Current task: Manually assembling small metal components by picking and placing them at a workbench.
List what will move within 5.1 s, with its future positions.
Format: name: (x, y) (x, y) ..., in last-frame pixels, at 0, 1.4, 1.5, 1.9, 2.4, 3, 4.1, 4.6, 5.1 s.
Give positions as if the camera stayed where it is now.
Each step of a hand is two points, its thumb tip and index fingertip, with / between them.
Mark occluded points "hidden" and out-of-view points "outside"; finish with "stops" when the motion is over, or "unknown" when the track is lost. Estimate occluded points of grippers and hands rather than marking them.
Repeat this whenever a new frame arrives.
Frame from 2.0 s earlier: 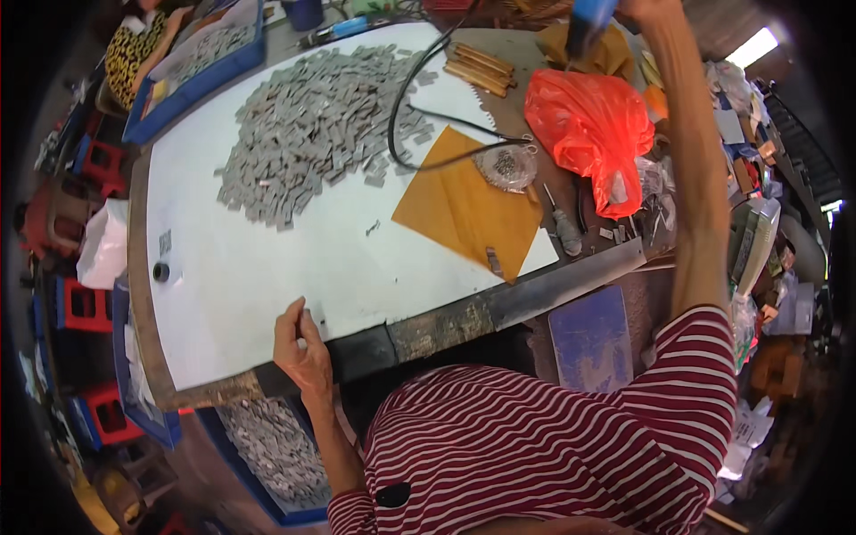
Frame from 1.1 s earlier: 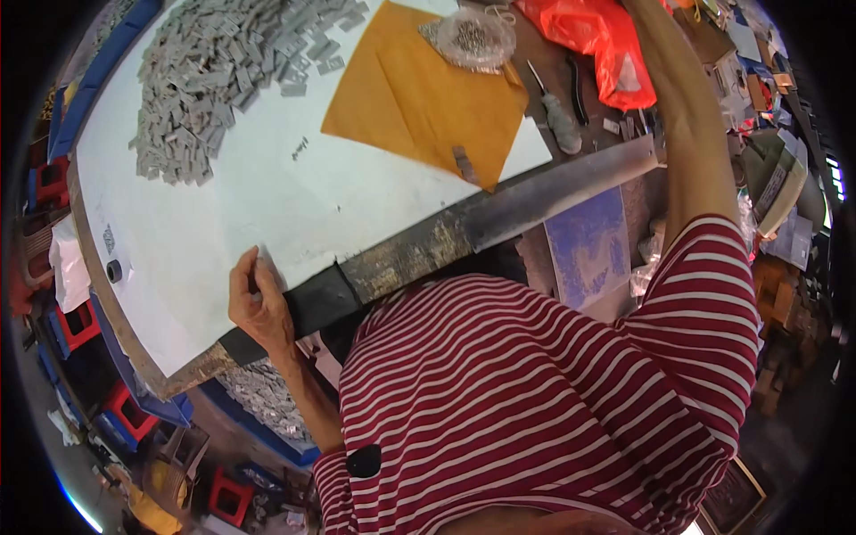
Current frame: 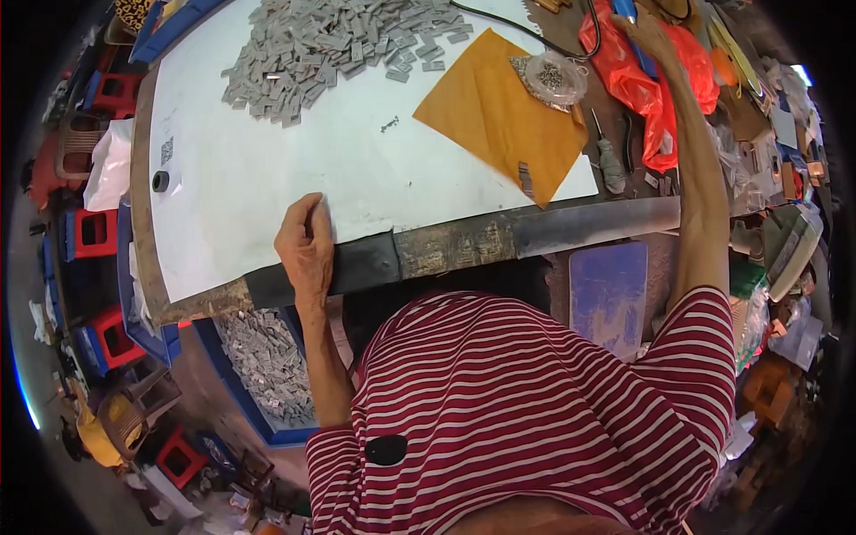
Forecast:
small bunch of grey pieces: hidden hidden hidden hidden (433, 52) (410, 60) (390, 72) (349, 95) (336, 130)
left hand: (318, 210)/(315, 200) (319, 208)/(319, 200) (318, 208)/(318, 200) (320, 204)/(318, 196) (323, 205)/(322, 198) (350, 182)/(351, 168) (406, 120)/(403, 98) (369, 144)/(364, 121) (338, 154)/(339, 137)
right hand: (612, 17)/(627, 6) (633, 26)/(650, 13) (620, 20)/(633, 3) (457, 55)/(452, 41) (440, 68)/(442, 41) (420, 64)/(422, 41) (401, 74)/(394, 53) (368, 96)/(348, 83) (362, 79)/(327, 69)

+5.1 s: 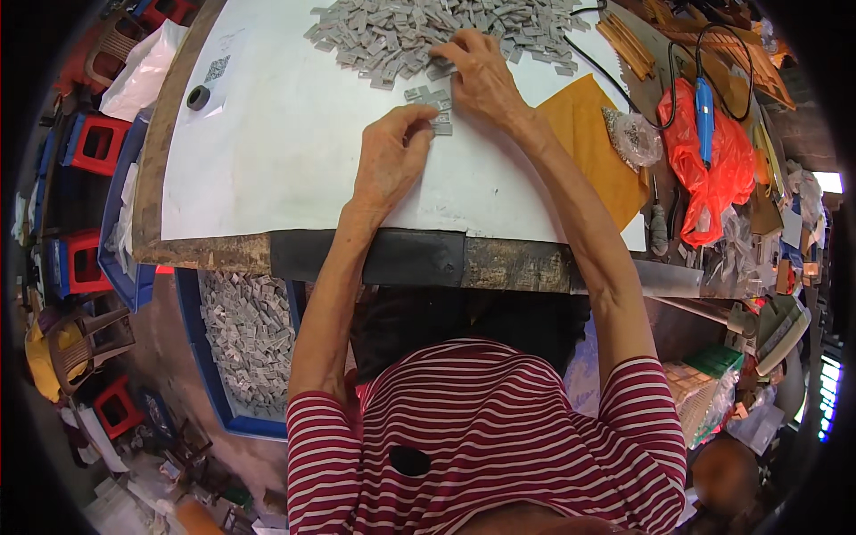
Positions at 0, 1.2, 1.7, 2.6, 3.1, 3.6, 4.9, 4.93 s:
left hand: (426, 134)/(433, 117) (419, 145)/(421, 129) (430, 159)/(432, 146) (438, 173)/(436, 162) (438, 175)/(438, 163) (439, 173)/(439, 161) (425, 165)/(432, 143) (424, 164)/(429, 142)
right hand: (464, 71)/(435, 47) (535, 269)/(529, 255) (603, 244)/(601, 234) (604, 214)/(599, 205) (599, 215)/(602, 208) (597, 216)/(601, 215) (583, 212)/(574, 216) (579, 211)/(570, 215)

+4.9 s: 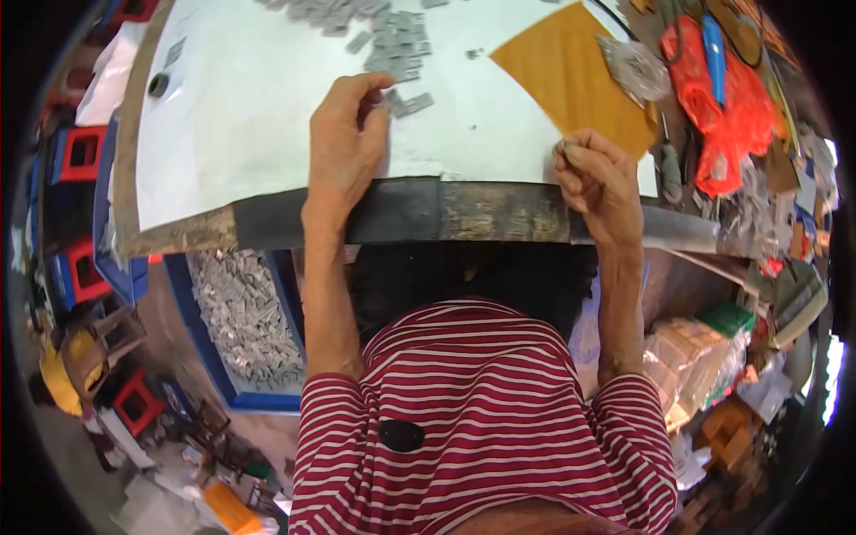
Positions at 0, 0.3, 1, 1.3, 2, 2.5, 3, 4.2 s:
small grey rectangular piece: (395, 103) (386, 102) (401, 106) (449, 129) (485, 154) (482, 156) (473, 158) (313, 113)
tiny dark metal insert: (562, 146) (511, 141) (490, 136) (489, 134) (487, 147) (486, 155) hidden hidden
left hand: (384, 107)/(387, 83) (382, 108)/(381, 85) (388, 105)/(387, 101) (434, 119)/(436, 121) (474, 146)/(478, 147) (473, 147)/(479, 148) (473, 162)/(477, 143) (306, 125)/(300, 111)
right hand: (573, 146)/(562, 151) (527, 138)/(517, 141) (504, 136)/(496, 136) (503, 140)/(494, 133) unknown

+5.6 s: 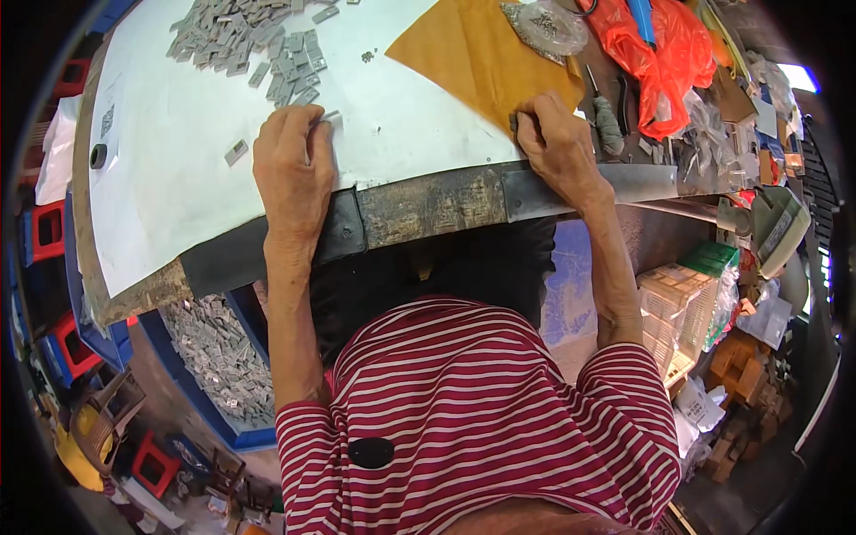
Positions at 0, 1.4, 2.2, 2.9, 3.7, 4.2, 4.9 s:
small grey rectangular piece: (330, 119) (390, 132) (406, 144) (417, 153) (377, 151) (209, 152) (210, 156)
tiny dark metal insert: hidden (408, 130) (427, 135) (422, 151) (384, 143) hidden hidden
left hand: (321, 128)/(321, 119) (388, 136)/(387, 110) (398, 152)/(404, 136) (403, 153)/(413, 144) (373, 163)/(369, 139) (210, 162)/(202, 150) (206, 168)/(196, 153)
right hand: (524, 117)/(528, 111) (417, 129)/(410, 129) (436, 139)/(431, 130) (428, 154)/(431, 144) (396, 139)/(392, 138) (501, 116)/(492, 110) (523, 121)/(525, 114)

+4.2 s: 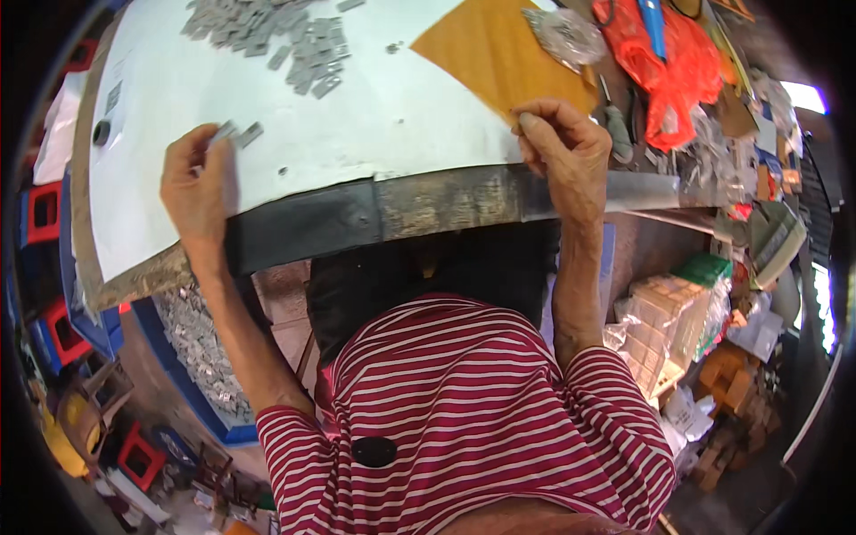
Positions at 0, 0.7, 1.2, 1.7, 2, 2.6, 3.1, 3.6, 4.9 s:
small grey rectangular piece: (326, 86) (326, 86) (326, 86) (335, 87) (344, 102) (342, 103) (341, 109) (385, 119) (424, 154)
tiny dark metal insert: hidden hidden hidden hidden hidden hidden (553, 117) (464, 126) (433, 153)
left hand: (224, 143)/(216, 129) (218, 149)/(209, 133) (309, 101)/(311, 83) (329, 92)/(328, 84) (339, 106)/(332, 92) (341, 110)/(338, 91) (340, 113)/(338, 101) (386, 127)/(386, 111) (399, 162)/(407, 152)
right hand: (525, 119)/(516, 113) (541, 126)/(544, 119) (545, 128)/(550, 128) (542, 126)/(543, 121) (549, 128)/(551, 122) (551, 128)/(552, 124) (554, 127)/(552, 125) (479, 119)/(471, 121) (445, 147)/(439, 140)

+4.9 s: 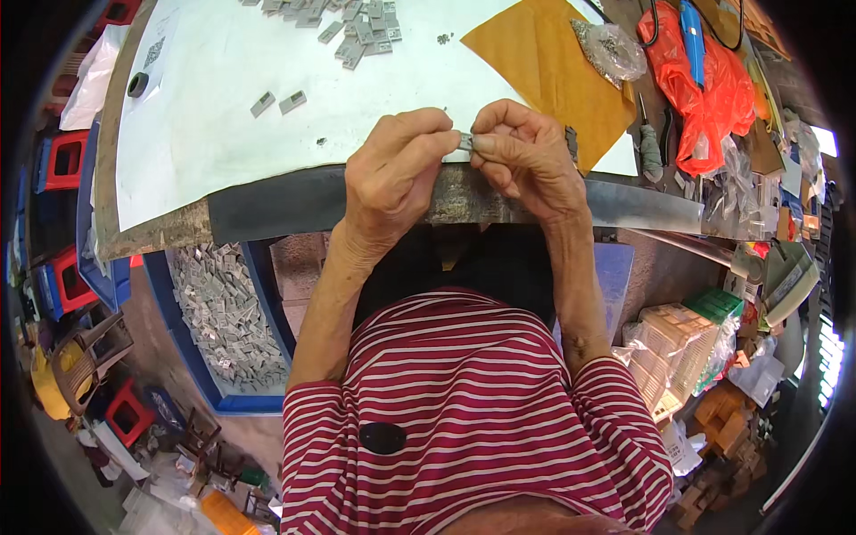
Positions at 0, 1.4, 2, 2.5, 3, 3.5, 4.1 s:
small grey rectangular piece: (463, 140) (464, 144) (457, 139) (439, 139) (309, 120) (299, 115) (280, 75)
tiny dark metal insert: (471, 142) (473, 142) (465, 135) (448, 133) hidden hidden hidden
left hand: (436, 146)/(447, 136) (461, 157)/(459, 133) (448, 150)/(444, 132) (436, 148)/(432, 130) (315, 128)/(305, 120) (303, 124)/(293, 117) (285, 82)/(278, 83)
right hand: (484, 137)/(478, 130) (479, 141)/(476, 136) (479, 128)/(463, 125) (463, 125)/(450, 123) (470, 122)/(456, 117) unknown

